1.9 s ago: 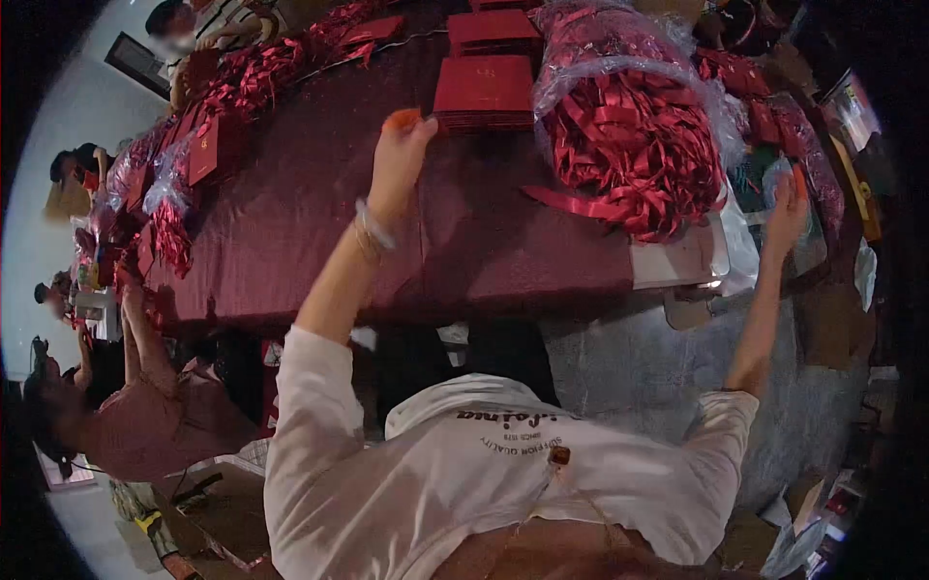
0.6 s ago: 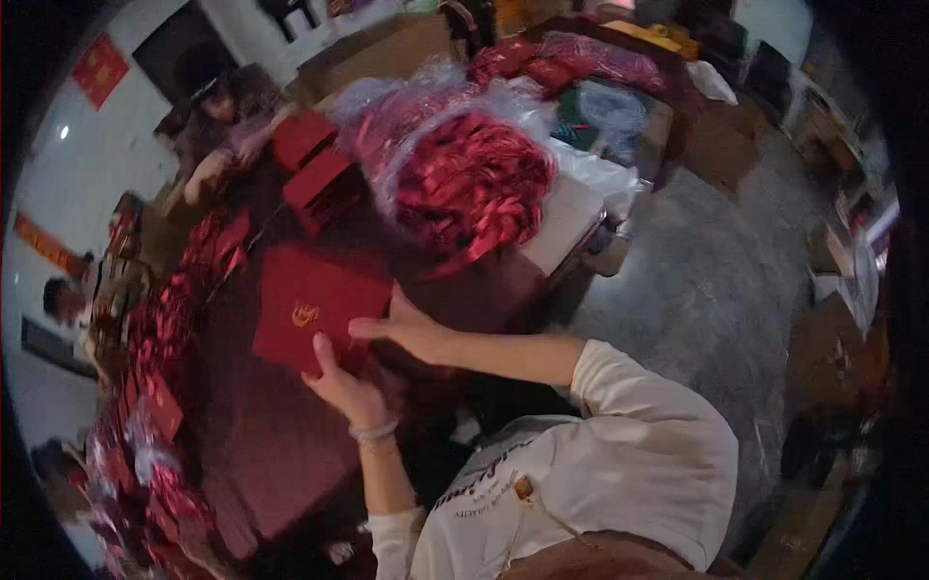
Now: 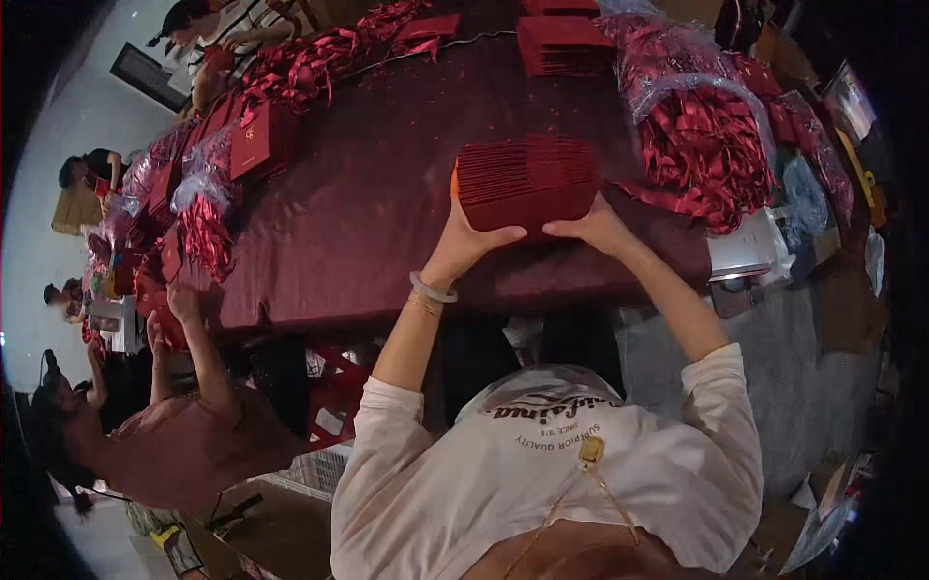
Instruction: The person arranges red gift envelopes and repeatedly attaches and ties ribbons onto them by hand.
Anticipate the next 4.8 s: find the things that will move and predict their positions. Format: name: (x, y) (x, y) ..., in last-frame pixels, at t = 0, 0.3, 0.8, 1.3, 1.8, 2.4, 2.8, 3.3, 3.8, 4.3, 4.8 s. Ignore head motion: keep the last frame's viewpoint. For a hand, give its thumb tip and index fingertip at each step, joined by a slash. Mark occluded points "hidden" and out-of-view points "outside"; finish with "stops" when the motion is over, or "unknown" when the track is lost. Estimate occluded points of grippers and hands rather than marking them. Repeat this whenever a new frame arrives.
stack of red paper gift bags: (527, 186) (504, 162) (454, 115) (450, 85) (456, 123) stops
red paper gift bag with gold logo: hidden hidden hidden (449, 72) (514, 238) (511, 238) (505, 240) (508, 240) (511, 239) (514, 240) (526, 237)
red satin ribbon: (650, 197) (650, 197) (650, 197) (650, 197) (650, 197) (627, 219) (587, 228) (582, 225) (578, 223) (588, 236) (604, 231)
left hand: (527, 239)/(479, 165) (494, 167)/(461, 144) (448, 120)/(410, 126) (424, 93)/(399, 92) (483, 257)/(458, 237) (492, 270)/(463, 240) (486, 296)/(465, 239) (489, 290)/(466, 244) (489, 288)/(458, 242) (486, 287)/(458, 242) (479, 279)/(461, 246)
right hand: (545, 229)/(563, 162) (525, 180)/(561, 128) (465, 119)/(507, 99) (474, 97)/(511, 67) (607, 236)/(610, 218) (532, 219)/(526, 213) (496, 256)/(494, 245) (496, 273)/(498, 258) (504, 274)/(504, 260) (499, 280)/(499, 268) (498, 277)/(500, 265)

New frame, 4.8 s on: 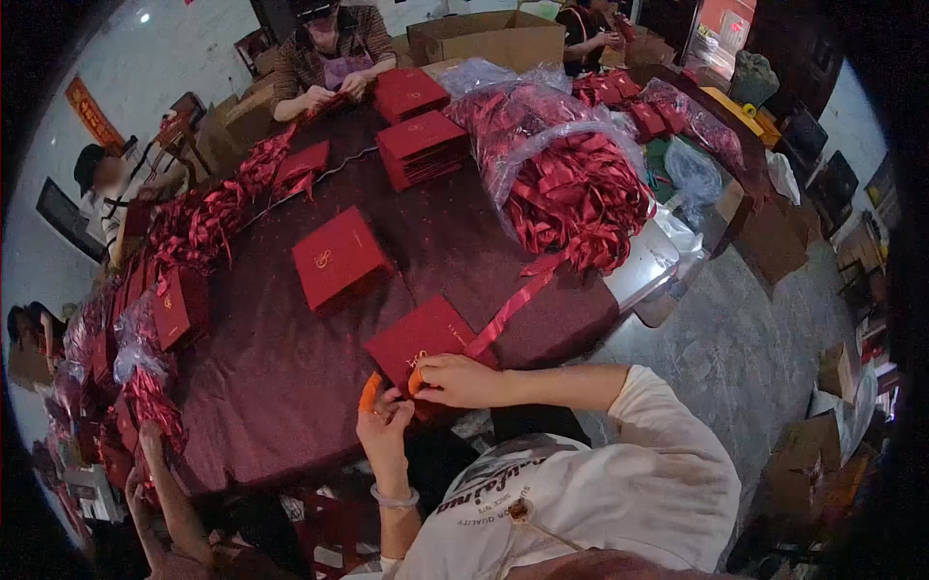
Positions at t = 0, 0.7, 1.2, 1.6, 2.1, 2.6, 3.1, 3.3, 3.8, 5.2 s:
red paper gift bag with gold logo: (431, 352) (431, 351) (427, 345) (423, 351) (428, 349) (426, 353) (410, 363) (415, 360) (421, 363) (422, 371)
red satin ribbon: (501, 319) (503, 313) (482, 329) (427, 368) (455, 350) (453, 359) (444, 386) (444, 380) (440, 387) (410, 379)
left hand: (403, 404)/(378, 379) (406, 405)/(389, 379) (372, 399)/(361, 384) (342, 418)/(323, 400) (386, 369)/(354, 357) (402, 366)/(363, 349) (386, 376)/(355, 360) (386, 376)/(353, 360) (396, 383)/(357, 358) (318, 413)/(296, 400)
right hand: (418, 397)/(417, 386) (424, 398)/(415, 384) (420, 389)/(406, 366) (419, 381)/(406, 365) (499, 320)/(501, 304) (512, 283)/(503, 281) (395, 338)/(390, 332) (392, 344)/(388, 337) (394, 358)/(390, 350) (394, 337)/(380, 335)

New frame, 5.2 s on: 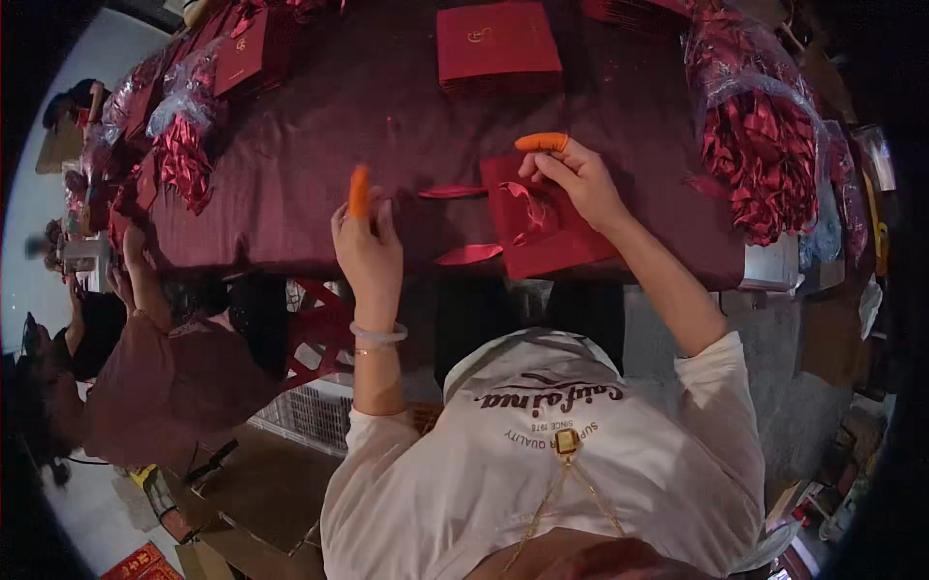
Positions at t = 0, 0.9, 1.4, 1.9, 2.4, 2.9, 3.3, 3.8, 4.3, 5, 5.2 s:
red paper gift bag with gold logo: (549, 213) (549, 212) (549, 216) (590, 219) (608, 200) (607, 194) (594, 193) (593, 196) (593, 204) (608, 210) (608, 213)
red satin ribbon: (525, 215) (528, 215) (485, 214) (497, 190) (511, 165) stops
red satin ribbon: (708, 187) (708, 187) (708, 187) (703, 188) (685, 207) (681, 200) (682, 194) (658, 194) (645, 186) (671, 200) (671, 204)
left hand: (393, 205)/(373, 180) (464, 225)/(461, 206) (461, 261)/(462, 226) (519, 162)/(518, 137) (554, 229)/(540, 188) (572, 245)/(577, 200) (564, 241)/(540, 189) (564, 241)/(530, 190) (567, 248)/(535, 198) (566, 254)/(533, 200) (568, 256)/(530, 200)
right hand: (538, 158)/(520, 147) (533, 162)/(516, 149) (531, 165)/(513, 146) (699, 192)/(698, 174) (617, 212)/(617, 197) (605, 207)/(604, 194) (611, 201)/(612, 188) (579, 231)/(581, 219) (577, 226)/(582, 214) (579, 241)/(580, 231) (575, 230)/(579, 221)

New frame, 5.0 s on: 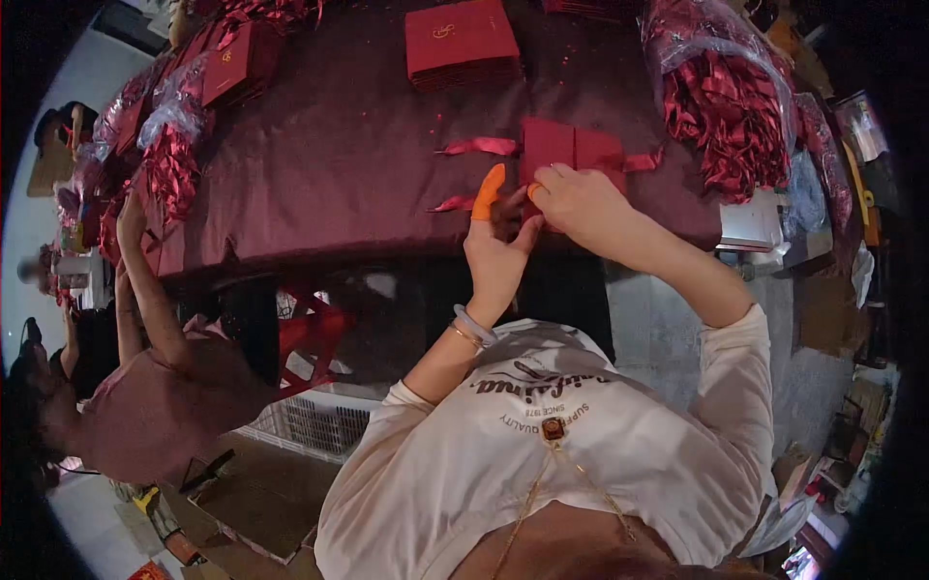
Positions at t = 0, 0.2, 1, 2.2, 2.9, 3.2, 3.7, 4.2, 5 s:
red satin ribbon: (636, 162) (637, 168) (662, 180) (680, 177) (655, 163) (517, 195) (608, 182) (609, 174) (619, 211)
left hand: (538, 221)/(500, 172) (539, 222)/(497, 172) (536, 218)/(480, 168) (533, 207)/(542, 147) (488, 195)/(491, 155) (431, 211)/(422, 175) (545, 193)/(540, 155) (541, 207)/(533, 175) (531, 178)/(506, 130)
right hand: (548, 207)/(548, 197) (544, 196)/(547, 189) (542, 198)/(543, 184) (564, 195)/(564, 158) (544, 211)/(564, 140) (544, 214)/(558, 152) (564, 200)/(568, 187) (585, 196)/(597, 174) (644, 148)/(633, 129)

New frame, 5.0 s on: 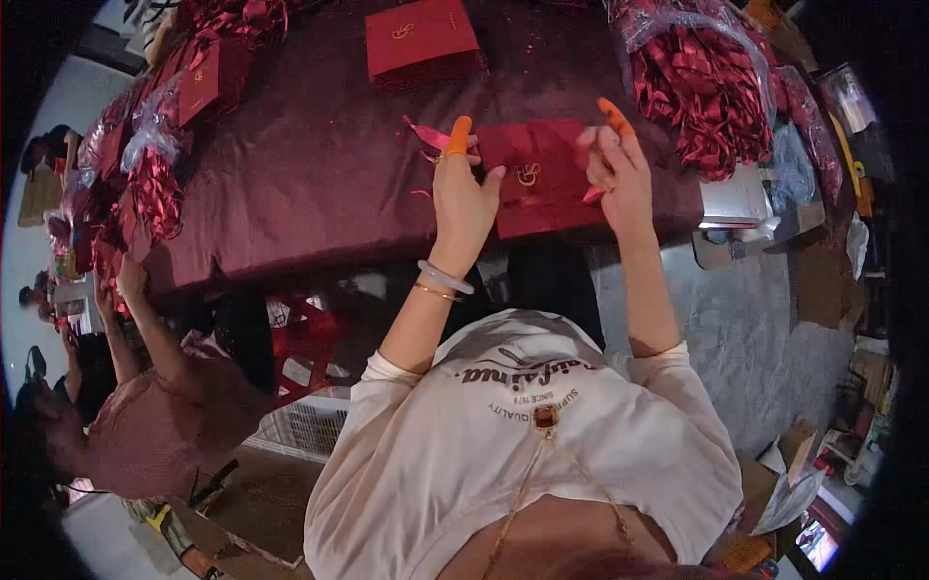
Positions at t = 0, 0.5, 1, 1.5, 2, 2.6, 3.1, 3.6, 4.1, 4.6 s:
red paper gift bag with gold logo: (540, 177) (541, 180) (542, 182) (541, 183) (537, 185) (536, 186) (533, 194) stops
red satin ribbon: (588, 197) (526, 201) (529, 204) (522, 212) (521, 214) (520, 205) (518, 207) (491, 199) (490, 194) (502, 202)
left hand: (498, 171)/(468, 125) (497, 157)/(475, 132) (501, 165)/(472, 126) (501, 176)/(461, 132) (499, 177)/(453, 134) (477, 172)/(474, 135) (469, 181)/(462, 157) (380, 167)/(365, 145) (385, 164)/(368, 136) (507, 193)/(486, 172)
right hand: (610, 130)/(598, 112) (527, 157)/(523, 145) (525, 159)/(522, 145) (516, 160)/(517, 151) (506, 164)/(504, 149) (513, 146)/(498, 143) (549, 117)/(506, 133) (519, 138)/(501, 134) (511, 152)/(500, 138) (512, 152)/(499, 139)

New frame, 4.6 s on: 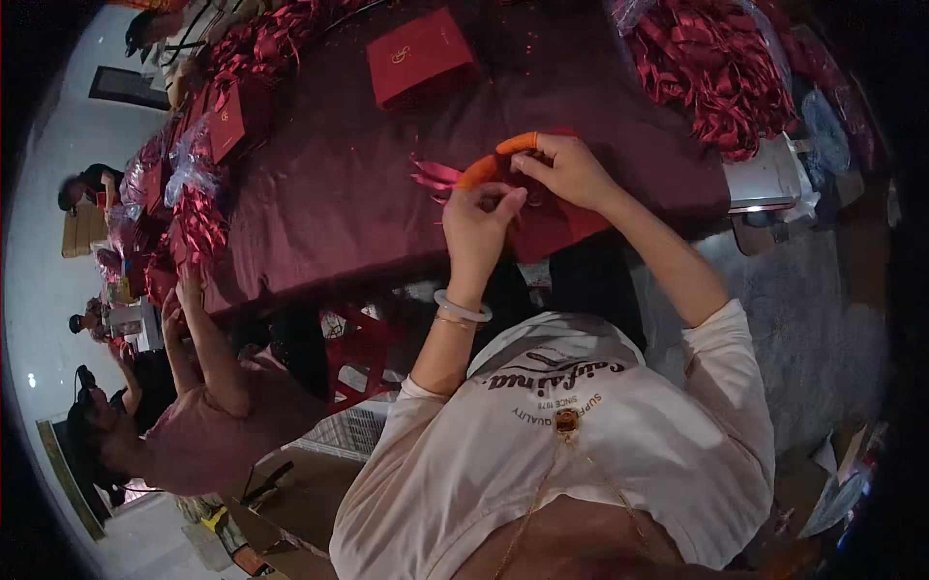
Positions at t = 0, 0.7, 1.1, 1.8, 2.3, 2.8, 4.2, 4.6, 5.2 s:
red paper gift bag with gold logo: (549, 199) (541, 199) (544, 198) (544, 197) (541, 195) (539, 195) (545, 199) (544, 197) outside
red satin ribbon: (437, 173) (437, 173) (437, 173) (437, 173) (437, 173) (437, 173) (437, 173) (437, 173) outside
red satin ribbon: (515, 210) (508, 207) (511, 211) (513, 204) (517, 214) (513, 213) (503, 205) (505, 204) outside
left hand: (518, 201)/(497, 182) (494, 243)/(462, 209) (508, 182)/(463, 156) (474, 197)/(462, 168) (483, 203)/(457, 163) (482, 189)/(464, 182) (499, 264)/(485, 242) (504, 273)/(502, 234) (362, 45)/(322, 54)
right hand: (518, 160)/(505, 148) (507, 190)/(499, 165) (516, 165)/(503, 156) (510, 168)/(508, 158) (505, 189)/(504, 171) (509, 186)/(501, 172) (511, 155)/(499, 148) (512, 157)/(500, 143) unknown

